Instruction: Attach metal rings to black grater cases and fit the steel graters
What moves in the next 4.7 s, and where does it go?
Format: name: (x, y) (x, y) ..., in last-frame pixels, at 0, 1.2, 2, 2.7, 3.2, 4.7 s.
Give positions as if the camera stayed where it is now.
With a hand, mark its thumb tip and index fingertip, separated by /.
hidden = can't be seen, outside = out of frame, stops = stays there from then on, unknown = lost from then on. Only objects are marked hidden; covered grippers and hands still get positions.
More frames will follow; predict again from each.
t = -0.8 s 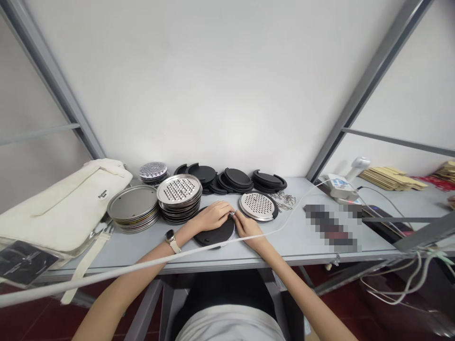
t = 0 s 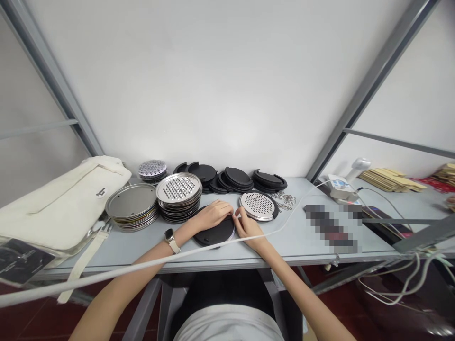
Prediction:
left hand: (230, 214)/(231, 217) (223, 212)/(226, 214) (224, 249)/(230, 221) unknown
right hand: (235, 216)/(233, 216) (236, 218)/(236, 225) (237, 217)/(239, 227) (238, 220)/(239, 227) (239, 216)/(239, 222) (238, 217)/(237, 226)

